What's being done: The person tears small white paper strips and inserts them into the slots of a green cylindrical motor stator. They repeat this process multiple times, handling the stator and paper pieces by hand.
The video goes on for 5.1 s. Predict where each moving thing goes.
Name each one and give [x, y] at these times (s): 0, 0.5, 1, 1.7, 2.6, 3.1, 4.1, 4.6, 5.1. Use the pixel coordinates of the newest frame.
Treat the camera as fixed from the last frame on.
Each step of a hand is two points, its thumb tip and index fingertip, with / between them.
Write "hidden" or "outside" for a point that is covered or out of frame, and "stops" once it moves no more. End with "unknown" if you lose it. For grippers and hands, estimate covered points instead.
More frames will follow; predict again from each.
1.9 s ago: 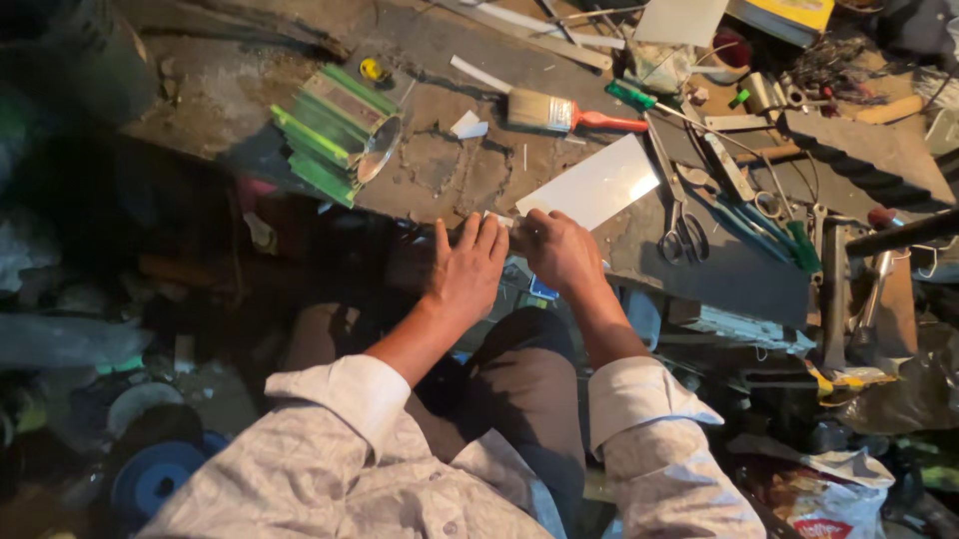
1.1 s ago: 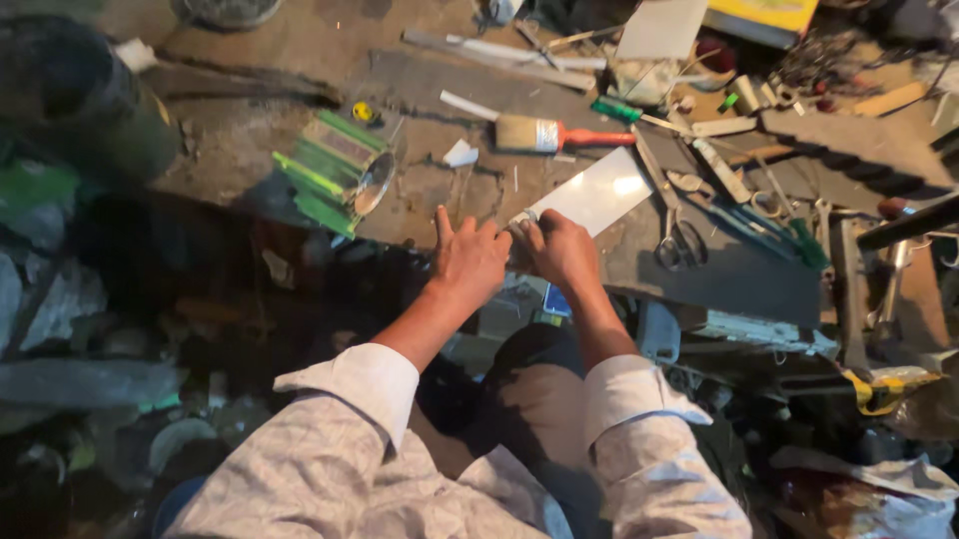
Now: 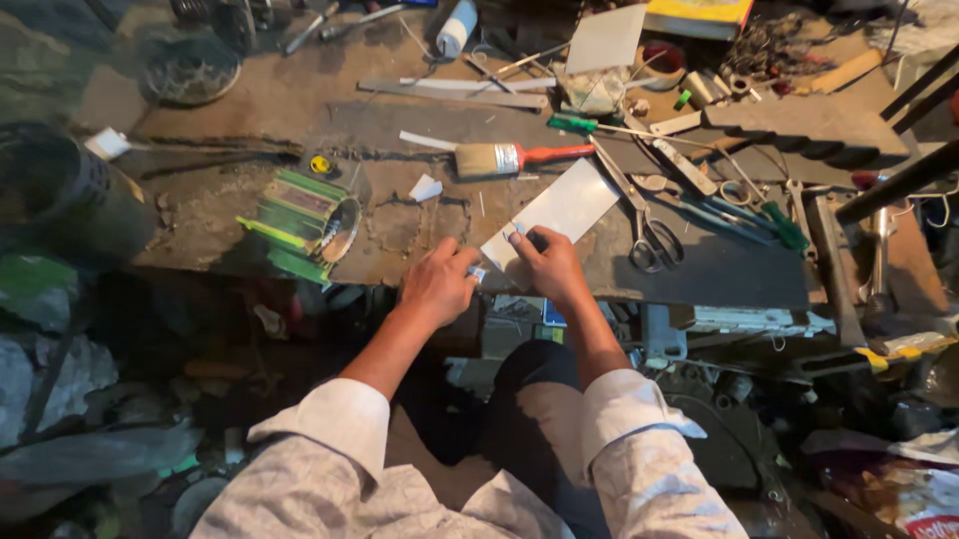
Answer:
silver open-ended wrench: [512, 232] [512, 231] [510, 230] [488, 263] [487, 258] [489, 268] [489, 250] [543, 237] [544, 236]
small folded white paper piece: [477, 273] [473, 269] [469, 268] [459, 265] [457, 265] [457, 263] [471, 259] [458, 306] [444, 359]
left hand: [475, 279]/[472, 260] [478, 297]/[471, 280] [490, 312]/[478, 275] [475, 312]/[472, 273] [462, 308]/[465, 272] [461, 310]/[464, 273] [470, 278]/[469, 275] [485, 257]/[481, 251] [434, 364]/[432, 360]
right hand: [512, 234]/[518, 253] [510, 234]/[517, 253] [509, 234]/[515, 253] [480, 265]/[496, 264] [478, 264]/[489, 260] [480, 275]/[493, 269] [481, 259]/[498, 255] [514, 244]/[523, 234] [449, 369]/[454, 358]

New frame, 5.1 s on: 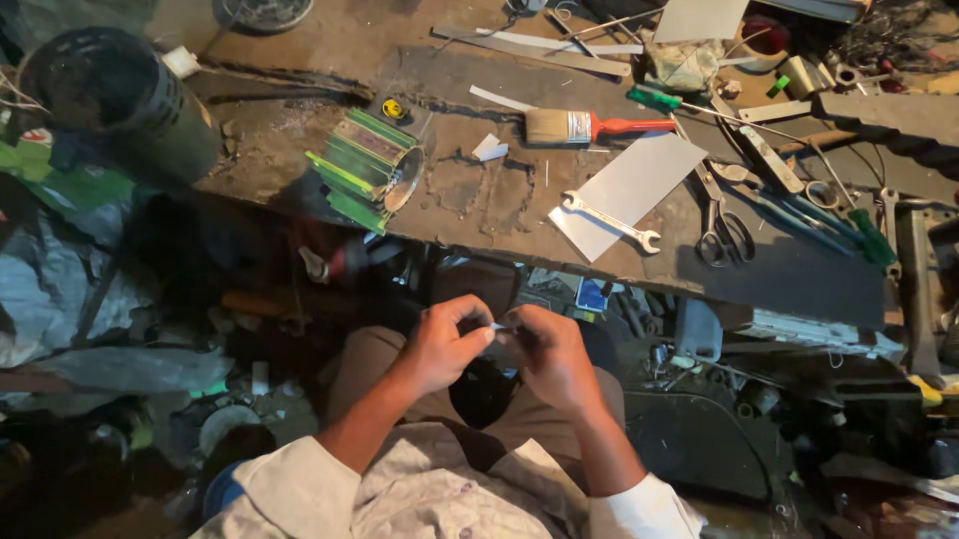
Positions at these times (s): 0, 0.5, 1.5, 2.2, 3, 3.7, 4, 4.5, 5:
green finned motor stator: [367, 168] [367, 168] [376, 166] [380, 156] stops
small folded white paper piece: [499, 328] [470, 346] [445, 277] [397, 155] hidden hidden hidden hidden [414, 156]
left hand: [487, 332]/[485, 328] [466, 342]/[462, 346] [399, 186]/[378, 118] [379, 136]/[371, 95] [385, 144]/[376, 100] [388, 144]/[380, 100] [392, 147]/[382, 102] [389, 142]/[379, 100] [385, 140]/[376, 97]
right hand: [504, 339]/[511, 328] [482, 366]/[473, 333] [458, 289]/[452, 274] [410, 166]/[408, 155] [404, 178]/[402, 154] [407, 171]/[404, 146] [412, 177]/[408, 147] [407, 174]/[414, 160] [425, 156]/[441, 148]

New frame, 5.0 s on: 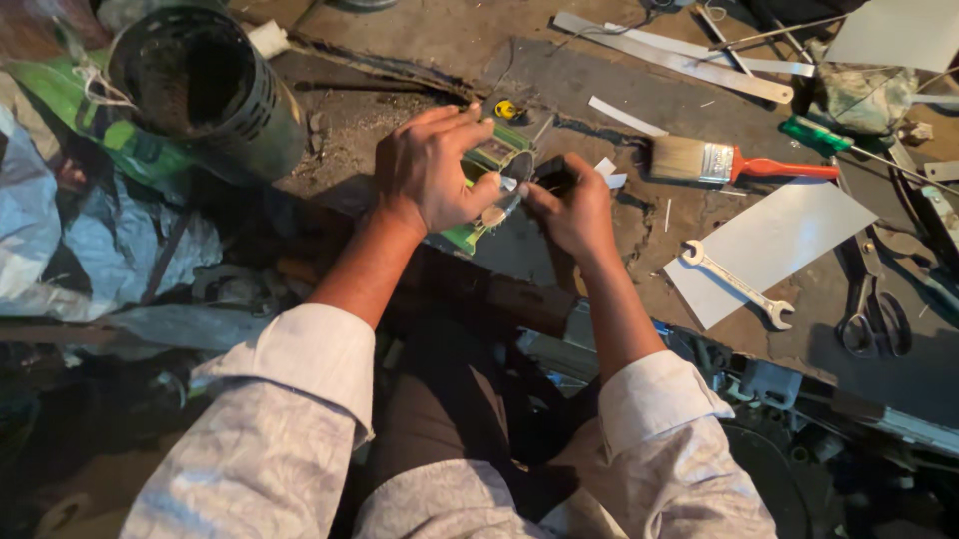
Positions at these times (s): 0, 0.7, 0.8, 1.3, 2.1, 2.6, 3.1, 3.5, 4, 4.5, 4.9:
green finned motor stator: [479, 180] [478, 182] [480, 181] [479, 182] [477, 181] [478, 184] [487, 197] [444, 191] [441, 195] [443, 190] [421, 183]
left hand: [491, 176]/[487, 121] [487, 173]/[484, 122] [487, 171]/[484, 121] [482, 173]/[481, 125] [481, 173]/[480, 125] [482, 178]/[481, 126] [498, 210]/[493, 149] [432, 150]/[451, 153] [438, 149]/[451, 156] [442, 152]/[452, 160] [419, 130]/[424, 133]
right hand: [524, 186]/[544, 178] [513, 181]/[547, 173] [510, 182]/[542, 174] [507, 181]/[542, 168] [502, 183]/[534, 167] [500, 184]/[535, 175] [521, 236]/[547, 226] [512, 239]/[530, 236] [506, 240]/[522, 223] [500, 237]/[516, 209] [497, 233]/[514, 211]

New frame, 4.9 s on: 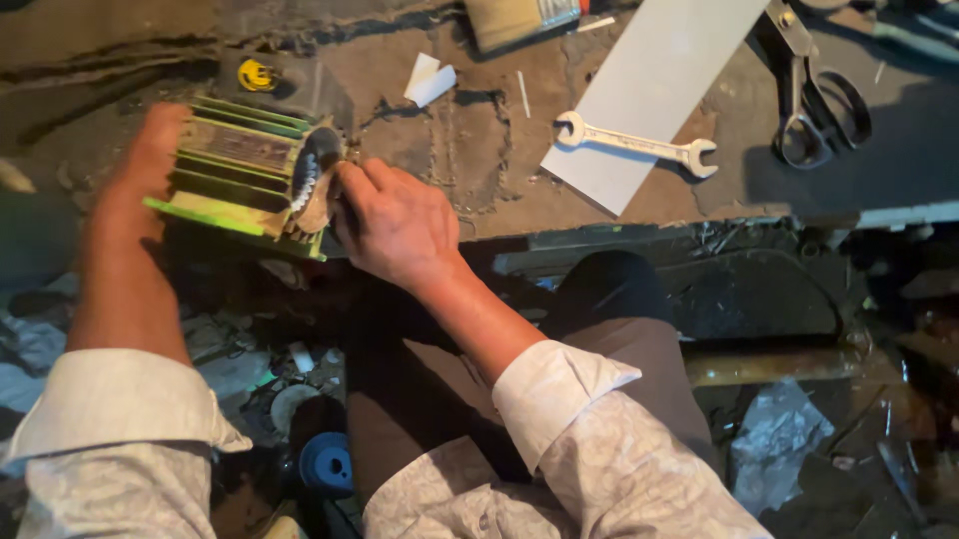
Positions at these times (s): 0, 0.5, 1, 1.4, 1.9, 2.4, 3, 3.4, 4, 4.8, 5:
green finned motor stator: [252, 174] [251, 171] [263, 170] [269, 165] [263, 188] stops
small white paper piece: [435, 87] [435, 87] [435, 87] [435, 87] [419, 84] [449, 240] [486, 432] [504, 456] [509, 499] [504, 525] [511, 533]
small white paper piece: [423, 73] [423, 73] [423, 73] [423, 73] [423, 73] [399, 37] [407, 47] stops
left hand: [210, 111]/[223, 110] [206, 111]/[214, 101] [215, 114]/[231, 114] [209, 123]/[214, 114] [336, 368]/[311, 337] [399, 392]/[380, 356] [476, 431]/[483, 412] [485, 458]/[490, 446] [497, 535]/[493, 520] outside outside
right hand: [336, 205]/[339, 170] [336, 209]/[334, 168] [337, 207]/[335, 167] [339, 204]/[335, 166] [427, 104]/[410, 51] [439, 101]/[448, 85] [521, 441]/[509, 427] [542, 474]/[537, 455] [537, 481]/[523, 480] [522, 514]/[525, 503] [524, 529]/[526, 520]

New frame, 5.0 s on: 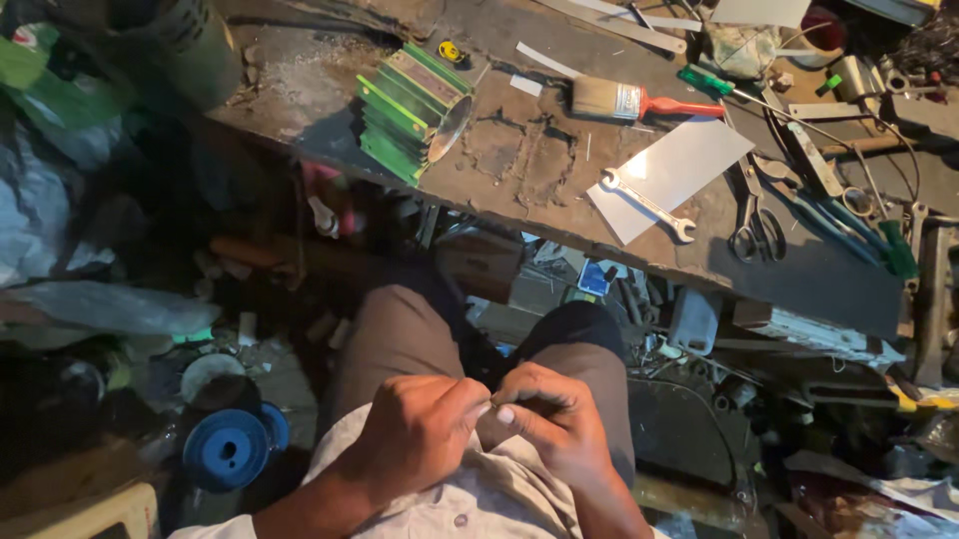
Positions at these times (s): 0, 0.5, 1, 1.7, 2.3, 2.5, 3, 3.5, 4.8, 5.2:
small white paper piece: [493, 404] [498, 439] [515, 463] [506, 424] [525, 420] [527, 431] [537, 444] [520, 452] [520, 439] [515, 443]
left hand: [470, 409]/[475, 399] [490, 443]/[496, 426] [490, 479]/[501, 462] [488, 395]/[486, 363] [518, 435]/[518, 416] [510, 440]/[520, 423] [512, 453]/[529, 436] [506, 460]/[515, 446] [511, 438]/[503, 427] [506, 435]/[509, 437]
right hand: [499, 413]/[500, 410] [507, 442]/[508, 432] [526, 467]/[533, 457] [537, 424]/[541, 415] [537, 429]/[541, 420] [540, 443]/[545, 428] [539, 457]/[553, 447] [532, 447]/[542, 440] [530, 459]/[543, 438] [518, 444]/[530, 441]

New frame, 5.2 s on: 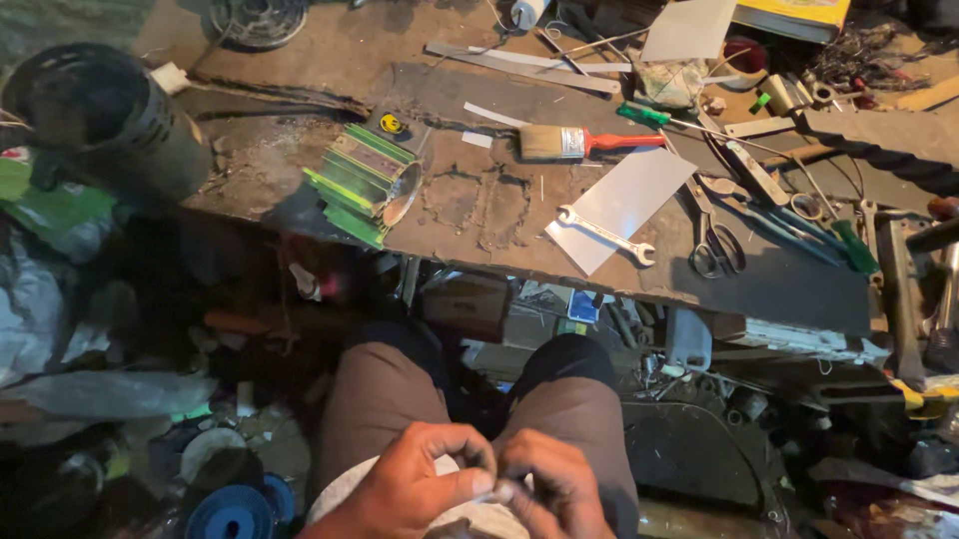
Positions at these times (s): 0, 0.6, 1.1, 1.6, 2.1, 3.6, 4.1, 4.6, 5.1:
small white paper piece: [493, 491] [450, 448] [481, 463] [485, 478] [485, 501] outside outside [496, 538] [503, 533]
left hand: [482, 483]/[486, 485] [448, 448]/[448, 438] [471, 469]/[471, 461] [473, 479]/[469, 470] [475, 512]/[474, 495] outside outside outside/[483, 527] outside/[491, 526]
right hand: [496, 492]/[510, 486] [523, 469]/[530, 459] [503, 479]/[497, 458] [500, 485]/[504, 476] [490, 514]/[493, 499] outside outside/[506, 528] outside/[530, 537] [506, 532]/[515, 517]

